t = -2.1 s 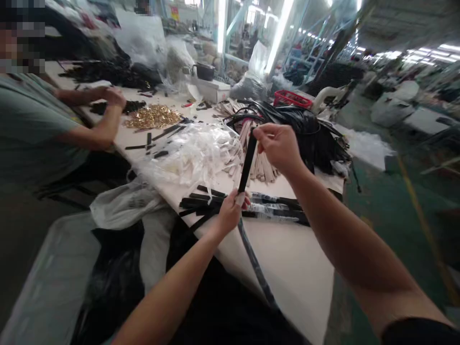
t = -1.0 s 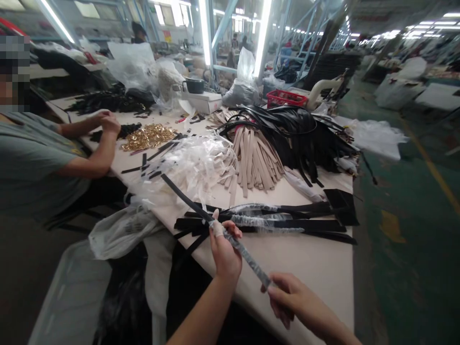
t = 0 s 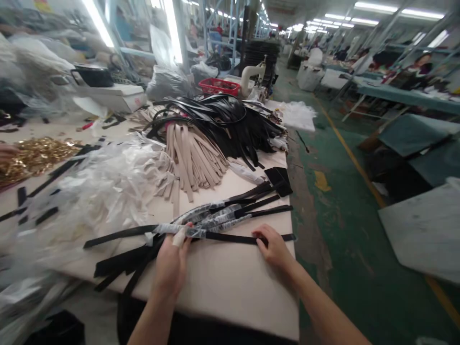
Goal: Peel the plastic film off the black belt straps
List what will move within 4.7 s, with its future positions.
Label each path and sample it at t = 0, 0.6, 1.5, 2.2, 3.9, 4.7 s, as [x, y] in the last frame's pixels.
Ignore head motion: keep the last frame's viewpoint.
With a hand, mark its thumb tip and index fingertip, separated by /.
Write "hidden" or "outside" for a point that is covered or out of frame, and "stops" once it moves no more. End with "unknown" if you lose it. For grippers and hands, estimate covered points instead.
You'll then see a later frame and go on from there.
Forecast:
black belt strap: [198, 234] [211, 239] [222, 261] [190, 241] [203, 257] [203, 257]
black belt strap: hidden hidden hidden hidden [224, 184] [188, 297]
clear plastic sleeve: [178, 231] [183, 241] [207, 261] [184, 242] [183, 263] hidden
clear plastic sleeve: hidden hidden hidden hidden [119, 238] [147, 252]
left hand: [183, 228]/[183, 226] [202, 244]/[213, 233] [156, 263]/[153, 245] [93, 275]/[46, 281] [133, 243]/[130, 246] [152, 258]/[157, 255]
right hand: [262, 241]/[255, 232] [274, 248]/[269, 240] [155, 262]/[142, 252] [206, 237]/[191, 226] [212, 220]/[216, 218] [159, 269]/[168, 269]

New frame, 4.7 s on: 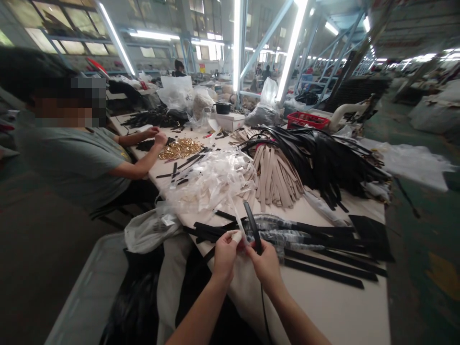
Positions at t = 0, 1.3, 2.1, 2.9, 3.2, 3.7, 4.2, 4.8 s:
black belt strap: [262, 283] [262, 279] [258, 276] [264, 274] [262, 276] [263, 275] [262, 276] [261, 271]
clear plastic sleeve: [239, 228] [236, 235] [234, 219] [238, 222] [237, 220] [238, 220] [238, 220] [243, 223]
left hand: [244, 234]/[243, 234] [243, 235]/[245, 242] [237, 215]/[241, 219] [241, 219]/[243, 221] [241, 216]/[243, 219] [239, 217]/[242, 218] [239, 217]/[242, 218] [247, 221]/[249, 221]
right hand: [245, 245]/[249, 250] [257, 241]/[253, 248] [258, 280]/[254, 283] [264, 277]/[260, 278] [262, 282]/[257, 283] [264, 280]/[259, 283] [263, 281]/[258, 284] [262, 277]/[258, 276]

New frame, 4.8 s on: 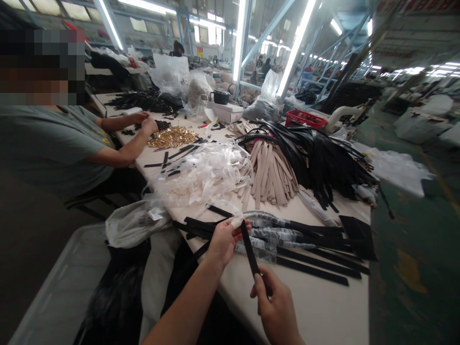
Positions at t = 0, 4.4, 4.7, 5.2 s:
black belt strap: [256, 272] [278, 257] [268, 245] [265, 243]
clear plastic sleeve: [238, 220] [259, 227] [256, 229] [253, 229]
left hand: [242, 219]/[245, 219] [303, 285]/[303, 294] [279, 268]/[286, 279] [294, 289]/[293, 294]
right hand: [256, 278]/[252, 277] [304, 309]/[298, 328] [293, 307]/[287, 329] [291, 302]/[289, 325]

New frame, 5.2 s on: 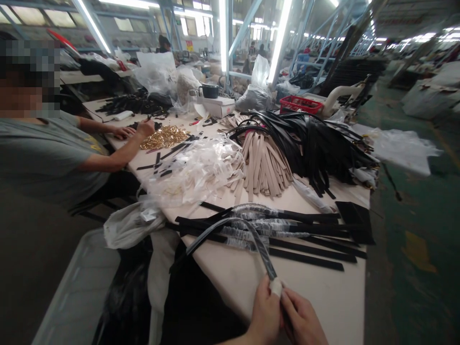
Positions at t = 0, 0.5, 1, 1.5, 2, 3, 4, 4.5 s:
black belt strap: [255, 236] [253, 255] [256, 256] [234, 259] [229, 242] [257, 234] [254, 206] [250, 207]
clear plastic sleeve: [243, 222] [237, 233] [257, 256] [238, 266] [239, 270] hidden [257, 207] [253, 207]
left hand: [282, 279]/[283, 283] [246, 234]/[250, 236] [253, 263]/[256, 253] [215, 196]/[221, 204] [234, 224]/[237, 228] unknown
right hand: [278, 292]/[278, 313] [293, 300]/[283, 298] [236, 225]/[230, 221] [214, 199]/[212, 195] [235, 120]/[230, 125] [318, 232]/[324, 247] [347, 187]/[346, 188] [312, 135]/[320, 137]

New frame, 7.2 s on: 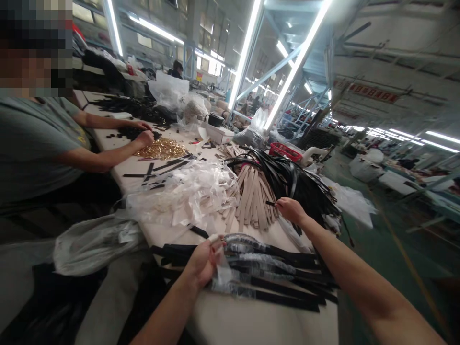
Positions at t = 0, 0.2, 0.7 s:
black belt strap: [293, 192] [300, 193] outside
clear plastic sleeve: [220, 253] [232, 264] [231, 260]
right hand: [276, 204]/[278, 207] [295, 205]/[291, 211] [237, 277]/[234, 283]

